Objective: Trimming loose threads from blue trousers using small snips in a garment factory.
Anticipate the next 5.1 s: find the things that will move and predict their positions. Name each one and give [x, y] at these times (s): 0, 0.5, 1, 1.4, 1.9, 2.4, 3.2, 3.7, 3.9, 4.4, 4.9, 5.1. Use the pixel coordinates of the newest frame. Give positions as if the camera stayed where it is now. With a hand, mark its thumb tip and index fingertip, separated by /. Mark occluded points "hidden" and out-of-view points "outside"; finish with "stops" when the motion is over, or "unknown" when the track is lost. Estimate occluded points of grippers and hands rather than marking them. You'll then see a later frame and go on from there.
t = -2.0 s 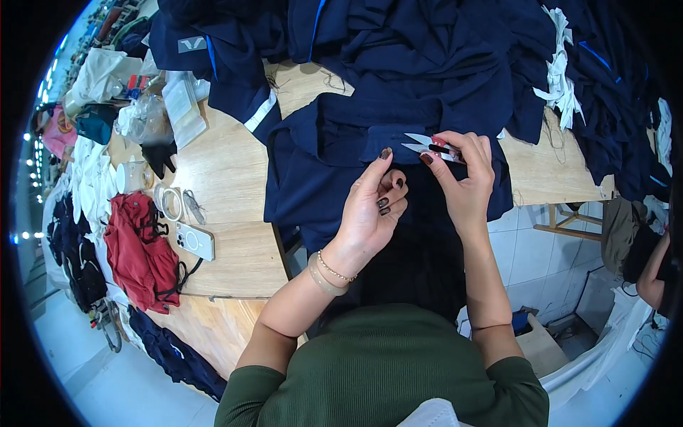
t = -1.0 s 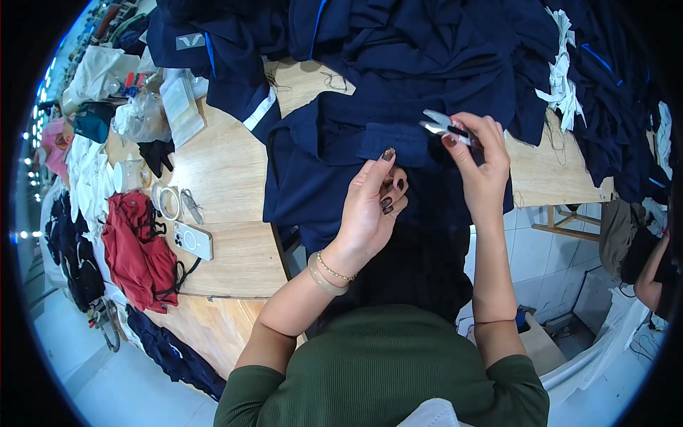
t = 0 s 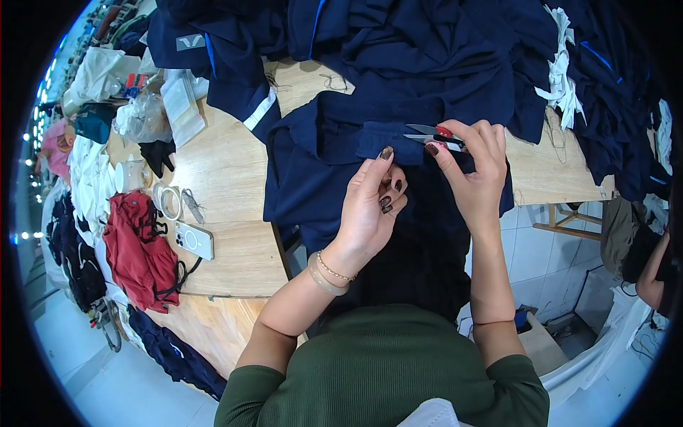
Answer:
red-handled thread snips: [439, 137] [437, 136] [434, 135] [432, 135] [432, 135] [431, 134] [426, 107] [416, 144] [451, 109] [470, 124] [448, 136] [451, 132]
left hand: [384, 152]/[386, 170] [385, 153]/[388, 168] [385, 154]/[387, 172] [385, 154]/[388, 175] [385, 153]/[388, 173] [385, 153]/[387, 177] [381, 146]/[383, 172] [375, 144]/[383, 169] [378, 148]/[391, 178] [413, 152]/[421, 126] [378, 98]/[379, 94] [370, 111]/[369, 101]

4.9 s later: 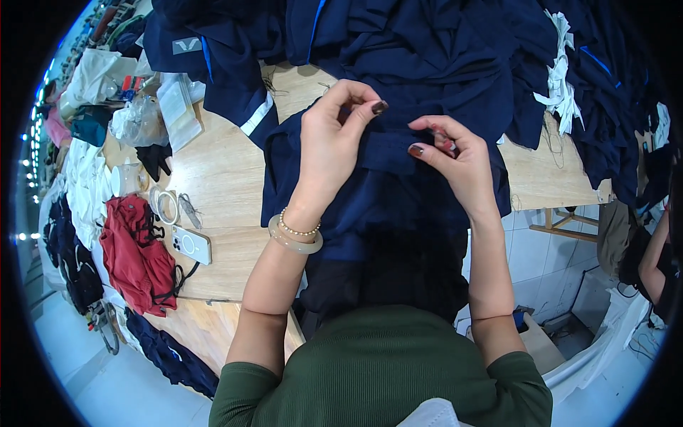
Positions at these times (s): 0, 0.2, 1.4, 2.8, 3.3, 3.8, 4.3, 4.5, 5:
red-handled thread snips: [446, 143] [449, 139] [442, 124] [451, 138] [432, 145] [431, 142] [424, 142] [422, 139] [381, 156]
left hand: [376, 104]/[377, 100] [368, 118]/[367, 108] [376, 115]/[376, 112] [398, 152]/[401, 138] [388, 123]/[387, 121] [374, 116]/[376, 115] [387, 174]/[385, 125] [390, 174]/[387, 129] [389, 168]/[386, 130]
right hand: [414, 147]/[415, 127] [417, 154]/[421, 131] [447, 127]/[452, 131] [448, 145]/[459, 141] [434, 152]/[443, 147] [427, 149]/[440, 143] [423, 153]/[437, 142] [420, 149]/[434, 139] [399, 146]/[395, 134]

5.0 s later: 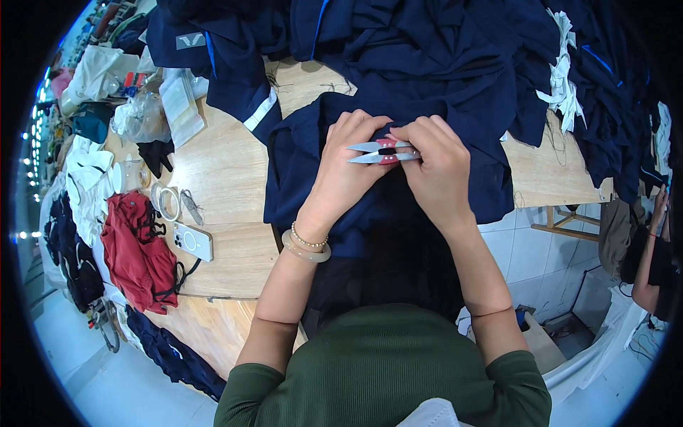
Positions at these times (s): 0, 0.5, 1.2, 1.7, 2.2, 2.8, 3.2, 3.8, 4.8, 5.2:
red-handled thread snips: [385, 152] [440, 130] [398, 137] [399, 133] [427, 107] [450, 127] [438, 140] [473, 114] [467, 127] [472, 128]
left hand: [393, 164]/[390, 126] [399, 169]/[394, 130] [400, 170]/[397, 128] [400, 170]/[398, 129] [397, 168]/[396, 128] [397, 168]/[393, 126] [400, 171]/[397, 128] [389, 154]/[382, 102] [376, 147]/[384, 162] [380, 144]/[391, 146]
right hand: [403, 142]/[399, 130] [423, 130]/[422, 127] [409, 142]/[410, 129] [409, 133]/[415, 127] [422, 119]/[425, 115] [450, 137]/[453, 130] [438, 150]/[450, 139] [474, 126]/[474, 122] [437, 129]/[431, 126] [432, 127]/[430, 125]

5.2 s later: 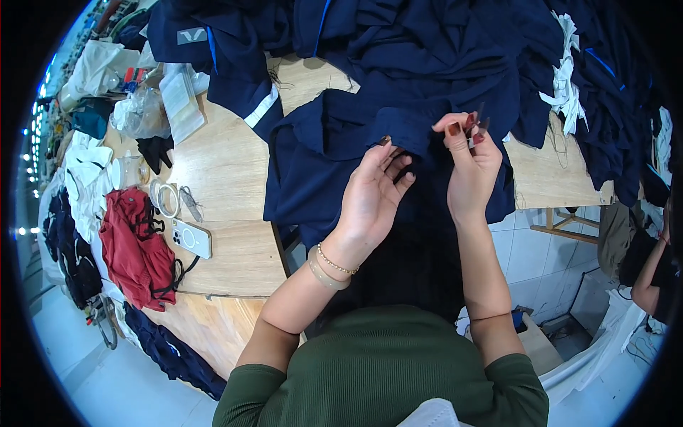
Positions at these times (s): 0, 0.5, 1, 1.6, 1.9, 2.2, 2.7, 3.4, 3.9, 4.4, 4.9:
red-handled thread snips: [476, 128] [463, 127] [423, 155] [432, 130] [472, 109] [412, 156] [463, 149] [439, 130] [440, 124] [421, 168] [482, 169]
left hand: [383, 142]/[393, 145] [381, 141]/[393, 141] [399, 151]/[401, 141] [398, 147]/[400, 140] [399, 150]/[402, 144] [399, 152]/[400, 143] [399, 149]/[402, 141] [396, 154]/[402, 147] [391, 152]/[397, 145] [379, 143]/[385, 142] [365, 131]/[395, 131]
right hand: [436, 126]/[434, 124] [449, 125]/[446, 121] [423, 151]/[421, 131] [421, 138]/[426, 127] [450, 122]/[446, 123] [419, 145]/[420, 135] [460, 155]/[466, 142] [446, 133]/[439, 113] [447, 125]/[440, 109] [423, 155]/[413, 143] [442, 154]/[448, 122]

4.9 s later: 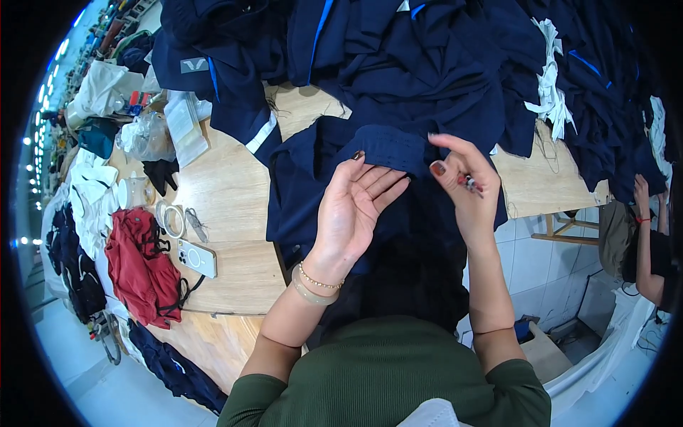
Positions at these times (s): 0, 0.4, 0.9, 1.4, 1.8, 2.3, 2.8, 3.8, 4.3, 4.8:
red-handled thread snips: [468, 183] [503, 174] [441, 136] [552, 140] [548, 131] [532, 136] [497, 124] [490, 124] [494, 125] [517, 129]
navy blue trousers: [378, 187] [378, 188] [380, 190] [378, 193] [374, 204] [378, 192] stops
left hand: [357, 154]/[385, 153] [353, 174]/[380, 181] [314, 149]/[292, 136] [227, 177]/[240, 167] [205, 181]/[213, 176] [238, 161]/[244, 157] [253, 146]/[258, 142] [438, 158]/[434, 158] [450, 233]/[435, 225] [405, 137]/[400, 137]
right hand: [430, 171]/[433, 141] [472, 164]/[460, 161] [430, 152]/[454, 144] [540, 137]/[532, 123] [545, 139]/[534, 124] [517, 131]/[511, 115] [480, 133]/[478, 118] [474, 131]/[470, 117] [477, 133]/[473, 118] [502, 134]/[496, 125]

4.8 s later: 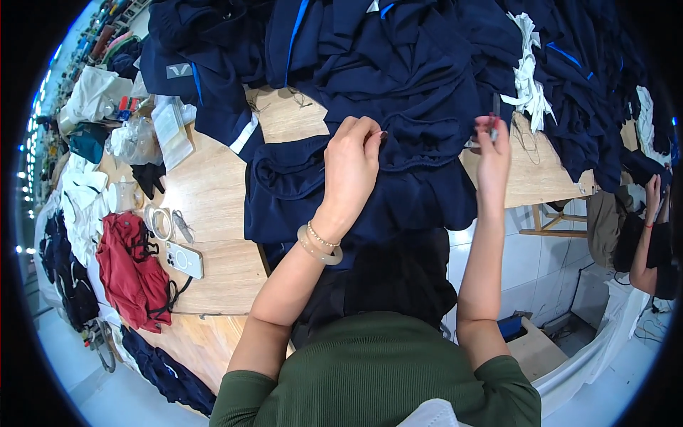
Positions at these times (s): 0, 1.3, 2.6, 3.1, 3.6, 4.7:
red-handled thread snips: [493, 122] [441, 132] [410, 139] [410, 139] [432, 130] [424, 133]
left hand: [379, 133]/[375, 134] [382, 147]/[383, 148] [387, 160]/[389, 160] [386, 160]/[388, 160] [382, 143]/[382, 139] [382, 135]/[381, 130]
right hand: [478, 128]/[473, 119] [456, 124]/[444, 124] [412, 132]/[427, 149] [412, 131]/[425, 150] [437, 120]/[440, 152] [427, 125]/[435, 151]

